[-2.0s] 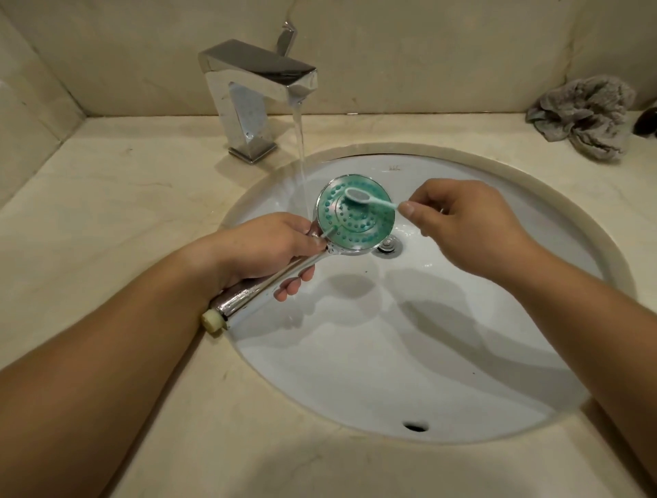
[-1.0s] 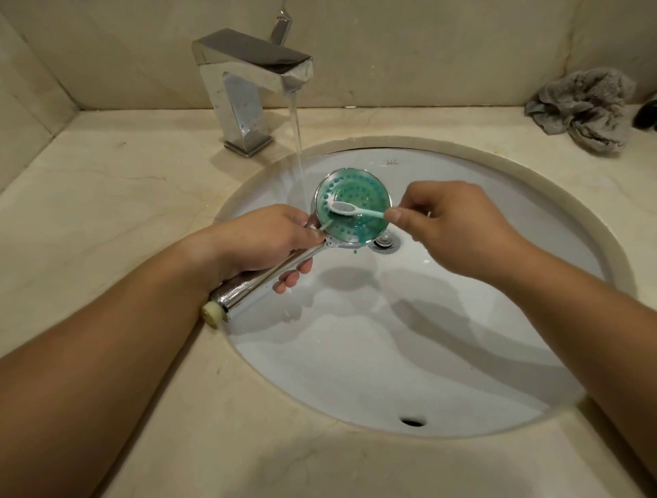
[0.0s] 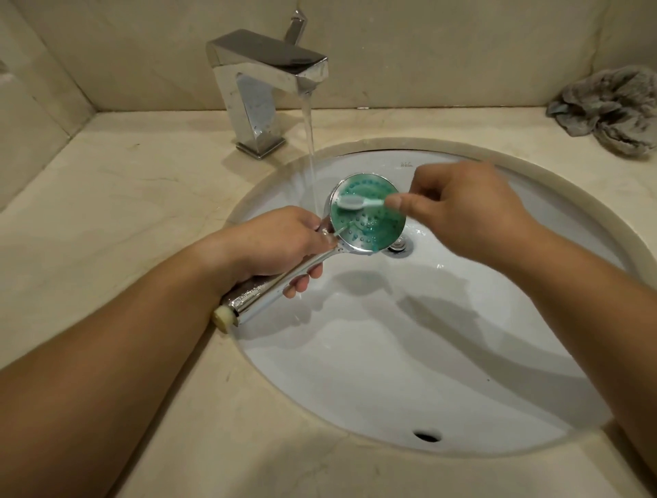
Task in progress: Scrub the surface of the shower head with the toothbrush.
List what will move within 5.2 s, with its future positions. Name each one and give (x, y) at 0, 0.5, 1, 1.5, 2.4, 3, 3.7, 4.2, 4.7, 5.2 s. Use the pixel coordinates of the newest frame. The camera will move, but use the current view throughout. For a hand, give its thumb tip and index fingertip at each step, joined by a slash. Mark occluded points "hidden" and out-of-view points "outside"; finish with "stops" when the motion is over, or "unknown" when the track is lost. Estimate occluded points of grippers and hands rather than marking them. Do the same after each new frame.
chrome shower head with green face: (345, 237) (341, 231) (340, 230) (334, 220) (342, 230) (346, 232) (339, 226) (338, 219) (339, 222) (340, 224)
white and mint toothbrush: (376, 203) (391, 194) (377, 227) (407, 204) (382, 190) (380, 174) (374, 203) (395, 197) (394, 190) (370, 193)
left hand: (330, 241)/(320, 255) (327, 237)/(322, 252) (327, 237)/(322, 251) (318, 232)/(319, 246) (329, 238)/(324, 253) (331, 238)/(326, 252) (326, 236)/(324, 250) stops
right hand: (388, 193)/(421, 213) (405, 186)/(439, 208) (392, 218)/(422, 226) (423, 198)/(459, 212) (397, 184)/(428, 204) (391, 172)/(423, 192) (391, 194)/(424, 215) (408, 193)/(443, 210) (406, 182)/(440, 199) (385, 186)/(419, 203)

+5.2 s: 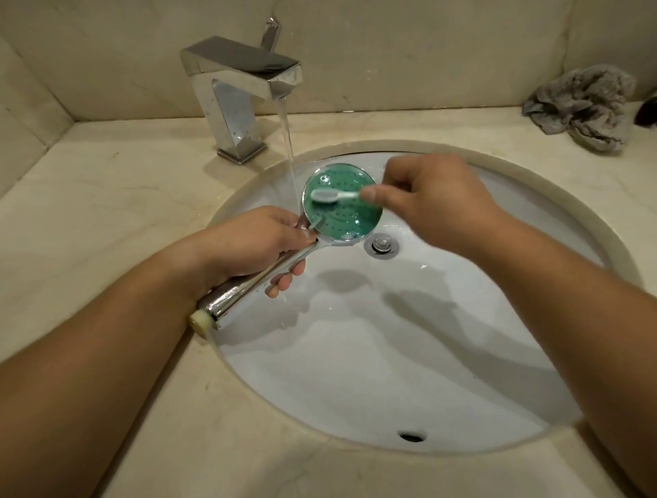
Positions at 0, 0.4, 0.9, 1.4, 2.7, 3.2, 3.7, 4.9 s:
chrome shower head with green face: (322, 227) (316, 222) (319, 222) (320, 226) (322, 225) (319, 219) (314, 217) (322, 230)
white and mint toothbrush: (349, 195) (380, 190) (392, 189) (383, 197) (369, 171) (372, 189) (379, 201) (345, 203)
right hand: (364, 187)/(398, 203) (389, 184)/(422, 199) (403, 185)/(436, 203) (393, 190)/(426, 207) (379, 168)/(409, 187) (385, 184)/(416, 203) (392, 194)/(426, 209) (359, 195)/(393, 212)

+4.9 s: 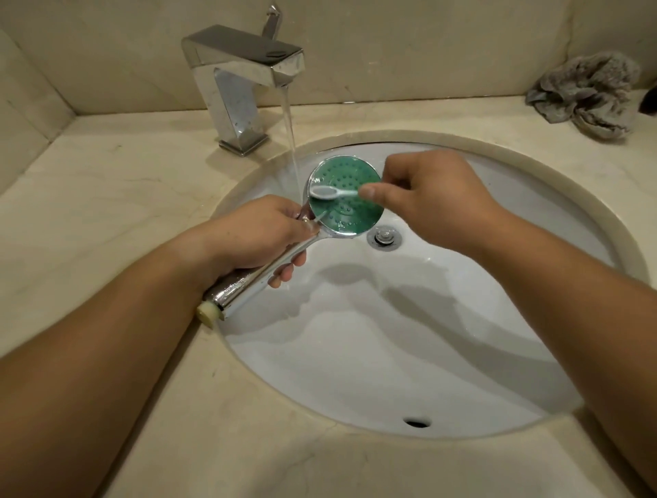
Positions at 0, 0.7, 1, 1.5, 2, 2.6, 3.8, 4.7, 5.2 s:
chrome shower head with green face: (325, 221) (324, 210) (319, 209) (320, 208) (324, 211) (326, 217) (329, 220) (331, 219) (320, 205)
white and mint toothbrush: (348, 193) (382, 168) (378, 181) (386, 167) (380, 160) (350, 187) (356, 164) (346, 178) (369, 199)
left hand: (313, 227)/(303, 247) (310, 221)/(307, 237) (306, 218)/(305, 233) (304, 220)/(305, 234) (310, 221)/(307, 237) (314, 221)/(306, 240) (318, 223)/(306, 244) (318, 222)/(303, 245) (303, 216)/(300, 233)
right hand: (362, 185)/(397, 202) (395, 165)/(422, 186) (389, 172)/(421, 203) (391, 160)/(418, 188) (388, 155)/(408, 185) (365, 171)/(388, 198) (366, 156)/(391, 182) (360, 159)/(383, 187) (382, 186)/(407, 208)

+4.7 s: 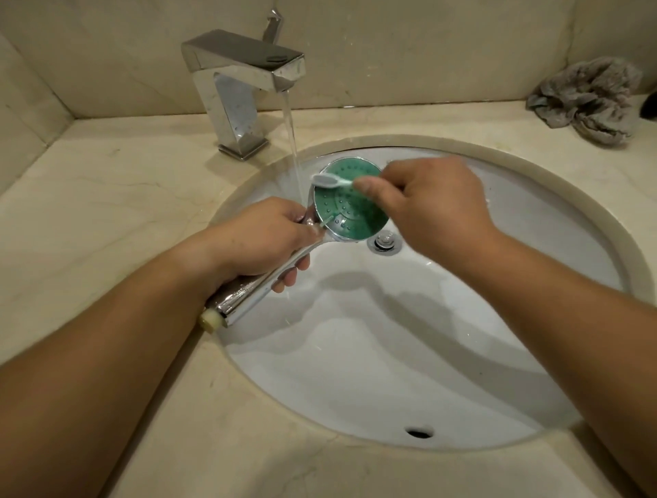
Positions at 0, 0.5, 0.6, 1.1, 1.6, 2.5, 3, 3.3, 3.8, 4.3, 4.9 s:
chrome shower head with green face: (331, 224) (320, 210) (315, 207) (316, 204) (316, 205) (322, 212) (326, 216) (324, 215) (327, 217) (320, 210) (318, 206)
white and mint toothbrush: (346, 183) (369, 204) (384, 177) (377, 187) (377, 179) (373, 161) (372, 151) (370, 153) (363, 152) (361, 186) (368, 204)
left hand: (318, 227)/(303, 250) (303, 221)/(300, 237) (302, 219)/(302, 234) (302, 218)/(305, 233) (302, 220)/(301, 235) (308, 223)/(306, 238) (311, 223)/(306, 241) (311, 222)/(307, 239) (314, 224)/(306, 242) (307, 218)/(301, 236) (302, 216)/(305, 231)
right hand: (361, 164)/(384, 191) (383, 191)/(408, 213) (395, 166)/(417, 193) (390, 176)/(413, 200) (391, 168)/(419, 199) (383, 151)/(410, 183) (381, 140)/(413, 178) (379, 145)/(407, 183) (375, 146)/(405, 179) (372, 173)/(413, 204) (378, 193)/(401, 210)

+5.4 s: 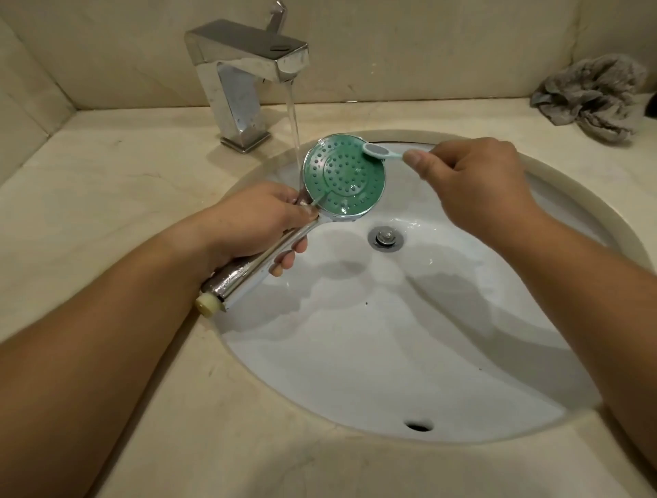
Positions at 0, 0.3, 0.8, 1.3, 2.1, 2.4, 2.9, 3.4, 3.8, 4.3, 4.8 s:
chrome shower head with green face: (324, 203) (318, 202) (312, 194) (310, 205) (283, 193) (286, 195) (305, 195) (310, 214) (313, 216) (306, 207) (304, 207)
white and mint toothbrush: (394, 155) (379, 160) (348, 150) (354, 186) (346, 180) (339, 196) (343, 159) (338, 164) (326, 167) (317, 139) (311, 140)
left hand: (309, 213)/(308, 228) (305, 210)/(302, 227) (297, 201)/(295, 218) (296, 207)/(290, 224) (278, 197)/(277, 216) (279, 199)/(277, 217) (292, 204)/(304, 205) (311, 230)/(326, 196) (278, 127)/(331, 176) (274, 124)/(324, 163) (283, 131)/(330, 164)
right hand: (407, 143)/(429, 178) (390, 150)/(423, 188) (360, 140)/(390, 176) (364, 182)/(377, 215) (358, 177)/(371, 211) (356, 188)/(369, 218) (353, 158)/(360, 175) (344, 158)/(361, 176) (335, 163)/(351, 179) (325, 135)/(361, 159) (319, 134)/(352, 157)

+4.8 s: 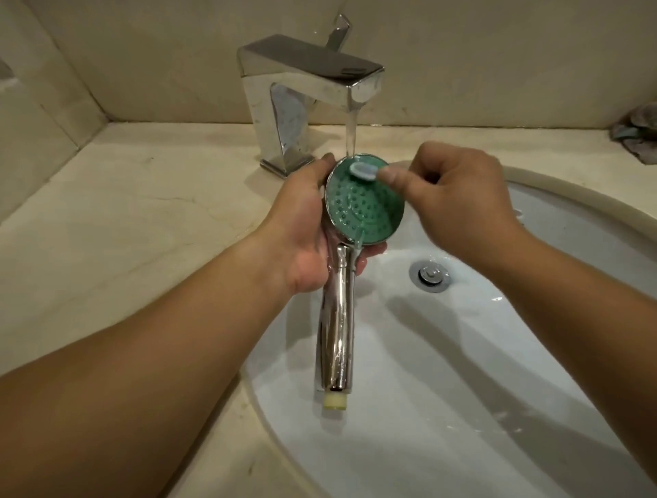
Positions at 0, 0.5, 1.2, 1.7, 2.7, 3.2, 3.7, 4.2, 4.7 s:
white and mint toothbrush: (371, 173) (357, 179) (382, 170) (368, 175) (361, 201) (383, 169) (363, 190) (350, 197) (377, 167)
left hand: (334, 158)/(383, 197) (333, 157)/(380, 200) (326, 152)/(372, 193) (325, 156)/(371, 193) (319, 151)/(369, 189) (321, 151)/(368, 189) (315, 149)/(366, 188) (316, 152)/(365, 187) (327, 153)/(366, 184)
right hand: (380, 166)/(417, 194) (367, 173)/(403, 200) (385, 171)/(428, 199) (374, 175)/(416, 201) (375, 191)/(414, 216) (388, 175)/(428, 206) (370, 184)/(404, 209) (363, 187)/(403, 208) (382, 159)/(408, 181)

